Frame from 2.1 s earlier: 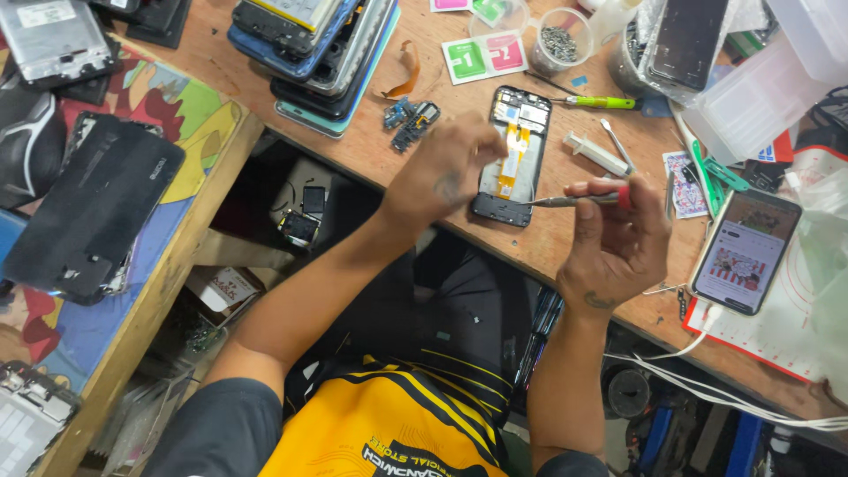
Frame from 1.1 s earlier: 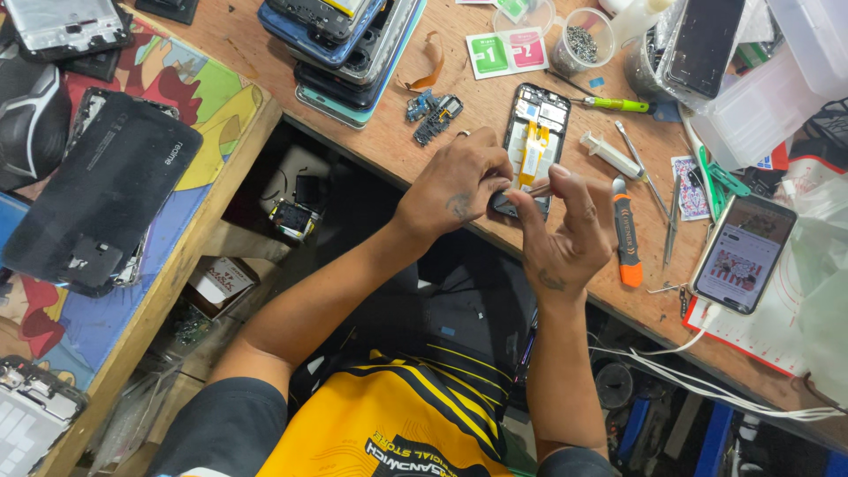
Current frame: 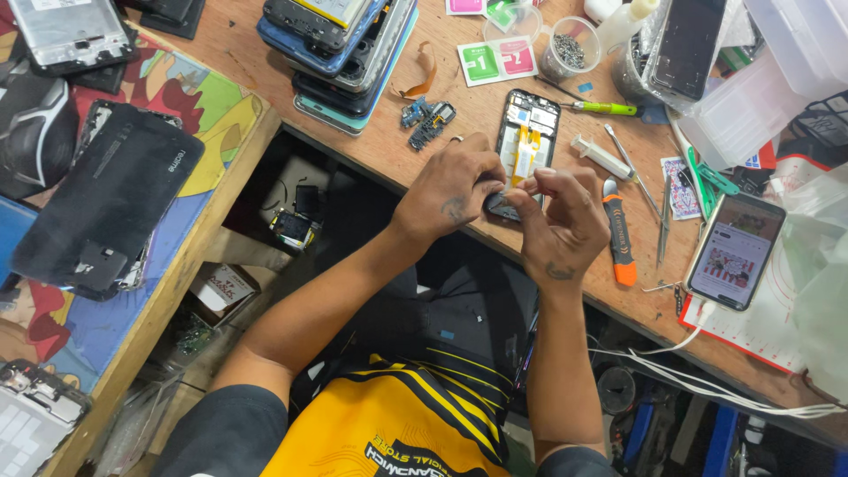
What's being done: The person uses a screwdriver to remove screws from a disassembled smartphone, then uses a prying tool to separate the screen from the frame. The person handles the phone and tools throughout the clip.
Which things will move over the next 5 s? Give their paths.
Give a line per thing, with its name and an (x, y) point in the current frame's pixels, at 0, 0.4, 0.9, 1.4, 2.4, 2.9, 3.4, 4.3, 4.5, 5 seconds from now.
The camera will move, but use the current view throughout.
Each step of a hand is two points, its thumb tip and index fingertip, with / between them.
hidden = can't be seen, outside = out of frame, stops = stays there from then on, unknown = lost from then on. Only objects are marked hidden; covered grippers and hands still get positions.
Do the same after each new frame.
red-capped metal screwdriver: (530, 187) (527, 192) (523, 190) (533, 185) (591, 181) (644, 179) (641, 192) (617, 172) stops
left hand: (502, 185)/(499, 181) (501, 186)/(497, 181) (502, 186)/(499, 180) (502, 184)/(500, 178) (495, 211)/(495, 205) (539, 178)/(521, 173) unknown
right hand: (513, 193)/(540, 163) (510, 197)/(539, 170) (532, 190)/(551, 163) (513, 195)/(552, 161) (583, 186)/(646, 167) (600, 190)/(630, 147) (584, 196)/(601, 160) (528, 218)/(542, 194) (522, 219)/(537, 197) (520, 224)/(524, 201)

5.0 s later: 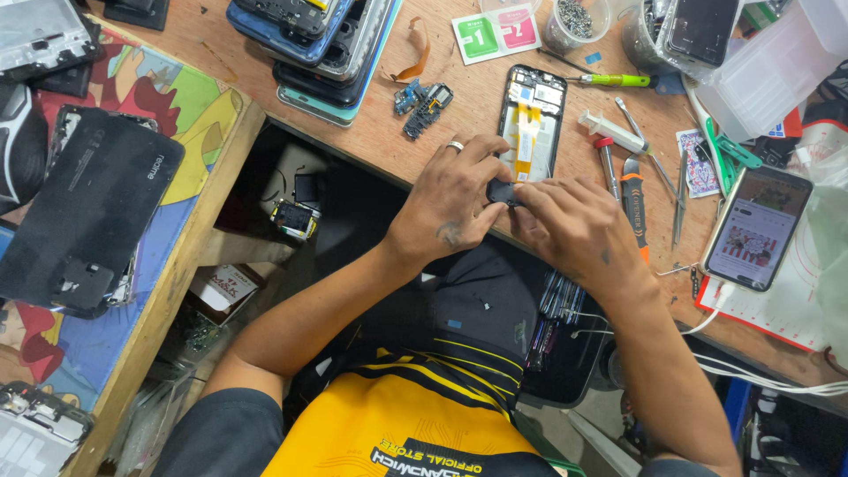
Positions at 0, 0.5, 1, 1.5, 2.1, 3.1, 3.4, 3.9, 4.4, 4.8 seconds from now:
black plastic speaker cover: (507, 193) (511, 198) (522, 196) (523, 197) (510, 195) (510, 198) (510, 199) (597, 185) (605, 195) (600, 172)
right hand: (519, 216)/(522, 191) (529, 209)/(533, 189) (542, 220)/(552, 190) (533, 217)/(545, 189) (522, 229)/(519, 201) (529, 230)/(519, 197) (525, 227)/(520, 194) (607, 188)/(609, 162) (605, 203)/(603, 190) (582, 202)/(591, 173)

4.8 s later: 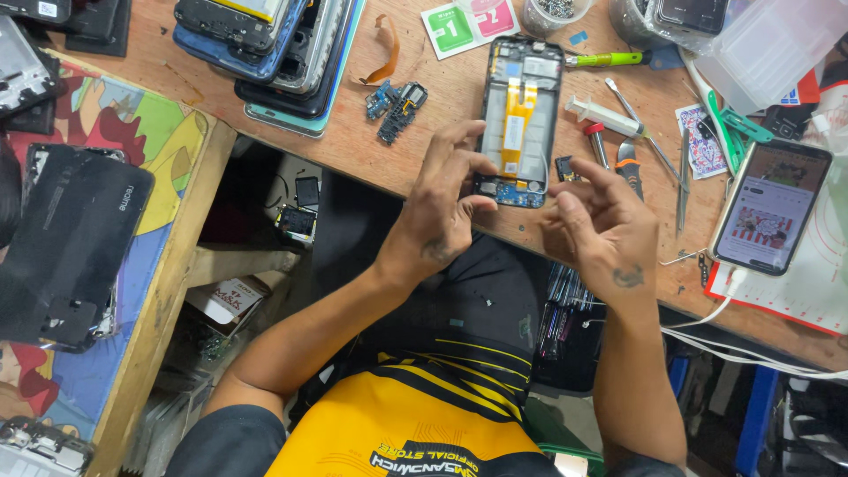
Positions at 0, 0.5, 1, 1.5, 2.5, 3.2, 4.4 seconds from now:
disassembled smartphone with yellow flex cable: (518, 123) (542, 106) (531, 100) (518, 103) (513, 114) (521, 116) (533, 121)
left hand: (474, 206)/(491, 172) (506, 153)/(525, 138) (510, 150)/(523, 137) (510, 152)/(517, 154) (497, 154)/(516, 149) (501, 157)/(517, 157) (510, 167)/(522, 163)
right hand: (567, 195)/(576, 163) (555, 195)/(569, 153) (541, 183)/(560, 159) (536, 183)/(543, 159) (518, 207)/(553, 168) (516, 210)/(558, 184) (517, 224)/(556, 210)

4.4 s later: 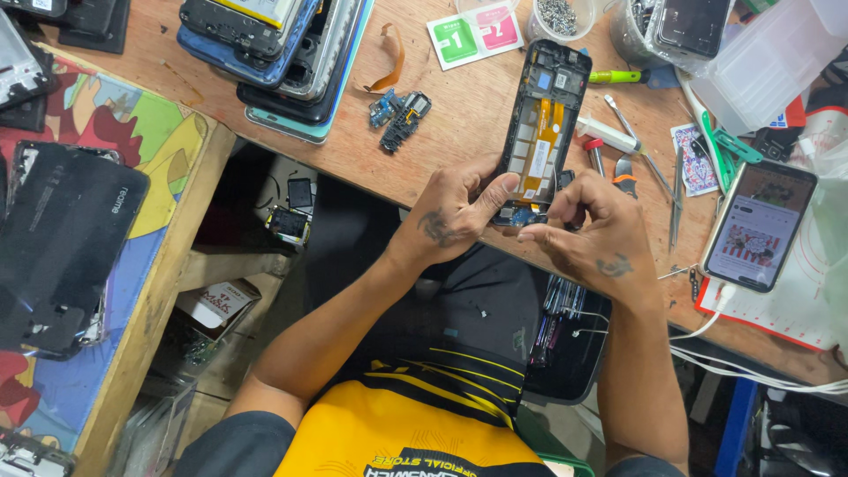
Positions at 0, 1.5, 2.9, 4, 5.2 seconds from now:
disassembled smartphone with yellow flex cable: (541, 133) (521, 131) (527, 132) (512, 119) (522, 126)
orange and black prying knife: (625, 183) (625, 183) (632, 209) (665, 221) (650, 230)
small blue charging circuit board: (523, 216) (510, 205) (521, 208) (526, 197) (527, 208)
left hand: (516, 178)/(527, 173) (512, 166)/(513, 180) (508, 167)/(518, 174) (501, 165)/(510, 147) (504, 173)/(515, 158)
right hand: (520, 235)/(560, 221) (515, 228)/(521, 218) (611, 204)/(621, 184) (667, 227)/(692, 198) (601, 222)/(597, 201)

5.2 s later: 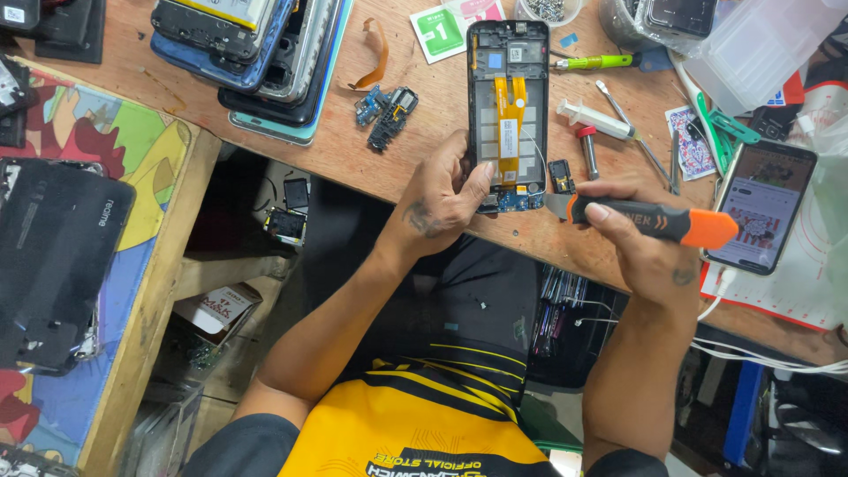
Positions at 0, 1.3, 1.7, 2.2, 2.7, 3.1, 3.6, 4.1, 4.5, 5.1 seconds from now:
disassembled smartphone with yellow flex cable: (509, 115) (528, 125) (528, 125) (498, 121) (506, 136) (510, 157) (500, 160) stops
orange and black prying knife: (644, 219) (613, 202) (612, 203) (630, 211) (639, 153) stops
small blue charging circuit board: (518, 200) (515, 210) (516, 210) (533, 32) (536, 60) (536, 60) (533, 65) (554, 163) (557, 209) (468, 129)
thin white antenna cable: (538, 155) (542, 163) (543, 164) hidden hidden hidden hidden hidden (584, 133) (644, 170)
left hand: (492, 165)/(504, 149) (500, 169)/(508, 156) (501, 170)/(506, 157) (494, 155)/(494, 153) (495, 165)/(498, 164) (499, 186)/(503, 179) (489, 190)/(471, 143) (523, 178)/(521, 150) (523, 223)/(545, 203) (461, 138)/(457, 130)
right hand: (594, 211)/(590, 189) (590, 202)/(577, 193) (586, 202)/(574, 195) (591, 201)/(587, 185) (615, 172)/(654, 146) (589, 114)/(591, 95) (548, 78)/(560, 75) (589, 142)/(593, 132) (572, 197)/(594, 178) (711, 203)/(723, 200)

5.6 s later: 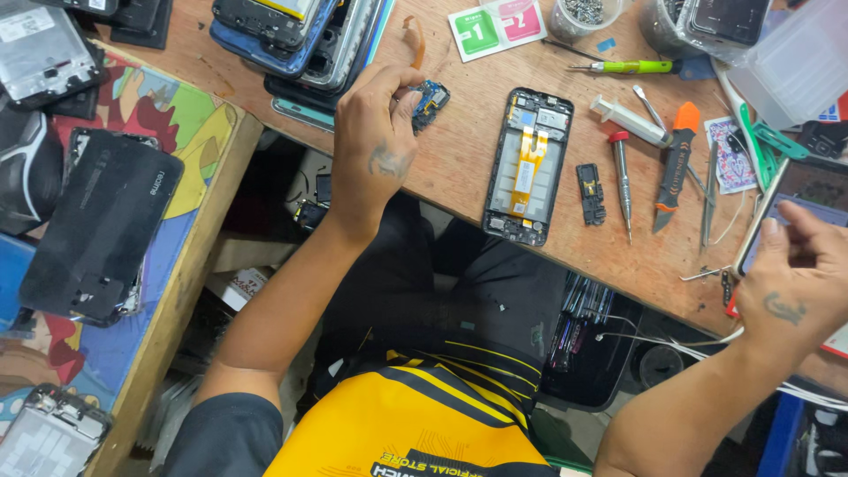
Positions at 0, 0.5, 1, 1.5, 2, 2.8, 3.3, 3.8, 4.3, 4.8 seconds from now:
disassembled smartphone with yellow flex cable: (527, 167) (527, 167) (528, 167) (542, 156) (560, 130) (566, 129) (551, 150) (532, 155) (519, 151) (527, 159)
red-capped metal screwdriver: (624, 184) (624, 184) (624, 184) (624, 184) (624, 184) (624, 184) (624, 184) (624, 184) (624, 184) (641, 172)
black plastic speaker cover: (591, 193) (591, 193) (591, 193) (591, 193) (591, 193) (591, 193) (591, 193) (591, 193) (591, 193) (626, 188)
small blue charging circuit board: (424, 101) (409, 90) stops
left hand: (420, 89)/(420, 75) (410, 104)/(409, 64) (480, 205)/(491, 161) (514, 189)/(502, 151) (514, 175)/(518, 141) (535, 172)/(536, 143) (551, 171)/(524, 109) (525, 148)/(529, 129) (510, 151)/(513, 126) (505, 167)/(516, 130)
right hand: (763, 229)/(783, 211) (659, 227)/(676, 211) (542, 240)/(558, 201) (529, 245)/(552, 210) (539, 238)/(585, 186) (521, 228)/(584, 167) (538, 236)/(527, 210) (534, 238)/(546, 205) (601, 207)/(627, 182) (645, 194)/(664, 177)

